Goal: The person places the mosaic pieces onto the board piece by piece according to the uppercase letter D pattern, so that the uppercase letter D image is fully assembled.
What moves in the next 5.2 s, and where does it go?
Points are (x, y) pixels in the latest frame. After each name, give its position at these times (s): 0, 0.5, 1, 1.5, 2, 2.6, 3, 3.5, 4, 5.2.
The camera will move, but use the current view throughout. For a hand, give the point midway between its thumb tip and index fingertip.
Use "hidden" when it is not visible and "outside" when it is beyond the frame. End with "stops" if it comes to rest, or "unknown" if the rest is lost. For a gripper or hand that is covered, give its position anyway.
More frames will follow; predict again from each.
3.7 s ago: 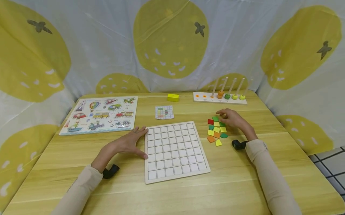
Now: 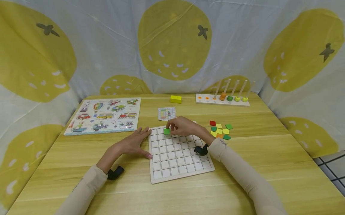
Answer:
light green square tile: (167, 131) (162, 135) stops
light green square tile: (229, 127) (229, 127) (229, 127) (229, 127) (229, 127) (229, 125) (226, 121) (203, 121) (178, 128) (168, 134)
right hand: (165, 132) (160, 136) (159, 137) (174, 128) (213, 121) (228, 126) (225, 122) (202, 123) (177, 129) (167, 135)

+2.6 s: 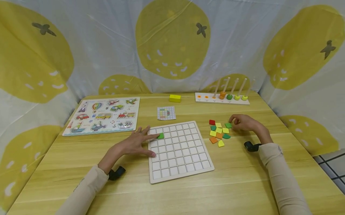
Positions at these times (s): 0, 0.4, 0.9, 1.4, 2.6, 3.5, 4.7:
light green square tile: (229, 125) (226, 120) (203, 121) (177, 128) (167, 134) stops
right hand: (228, 125) (225, 122) (202, 123) (176, 129) (166, 135) (169, 131) (215, 124)

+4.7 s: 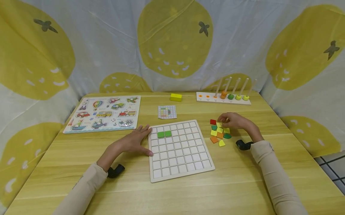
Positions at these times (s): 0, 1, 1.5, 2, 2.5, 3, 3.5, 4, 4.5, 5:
pale yellow square tile: (219, 124) (216, 120) (193, 122) (179, 127) (176, 130) stops
right hand: (217, 124) (213, 121) (191, 123) (177, 129) (174, 131) (172, 133) (173, 132) (173, 132) (178, 127) (207, 121)

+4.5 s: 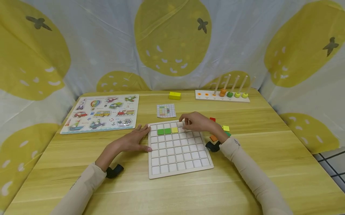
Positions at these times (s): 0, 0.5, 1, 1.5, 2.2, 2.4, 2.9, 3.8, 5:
dark green cut-corner tile: (213, 126) (213, 126) (213, 126) (214, 124) (212, 123) (210, 124) (202, 119) (186, 129) (183, 136)
right hand: (178, 126) (207, 120) (213, 126) (210, 125) (209, 124) (208, 123) (199, 119) (182, 128) (178, 135)

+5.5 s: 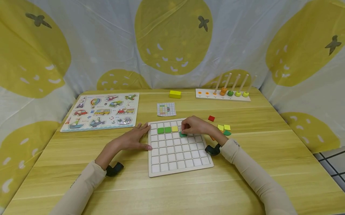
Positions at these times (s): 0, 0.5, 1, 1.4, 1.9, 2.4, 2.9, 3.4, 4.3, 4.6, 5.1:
red square tile: (211, 118) (211, 118) (211, 118) (211, 118) (212, 119) (202, 119) (190, 132) (186, 139) stops
right hand: (179, 133) (179, 132) (196, 121) (208, 116) (210, 120) (200, 120) (189, 133) (184, 140) (182, 141) (183, 141) (194, 131)

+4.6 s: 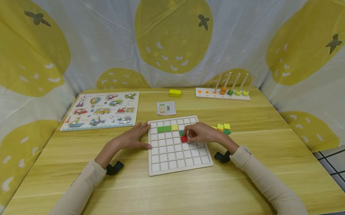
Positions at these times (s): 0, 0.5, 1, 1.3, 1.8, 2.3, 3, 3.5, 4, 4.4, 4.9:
dark green cut-corner tile: (227, 131) (227, 131) (227, 131) (226, 131) (227, 130) (227, 129) (226, 130) (214, 134) (196, 143) (189, 145) (186, 145)
right hand: (183, 140) (193, 130) (220, 129) (225, 133) (222, 132) (223, 131) (224, 132) (212, 137) (194, 146) (187, 148) (183, 148)

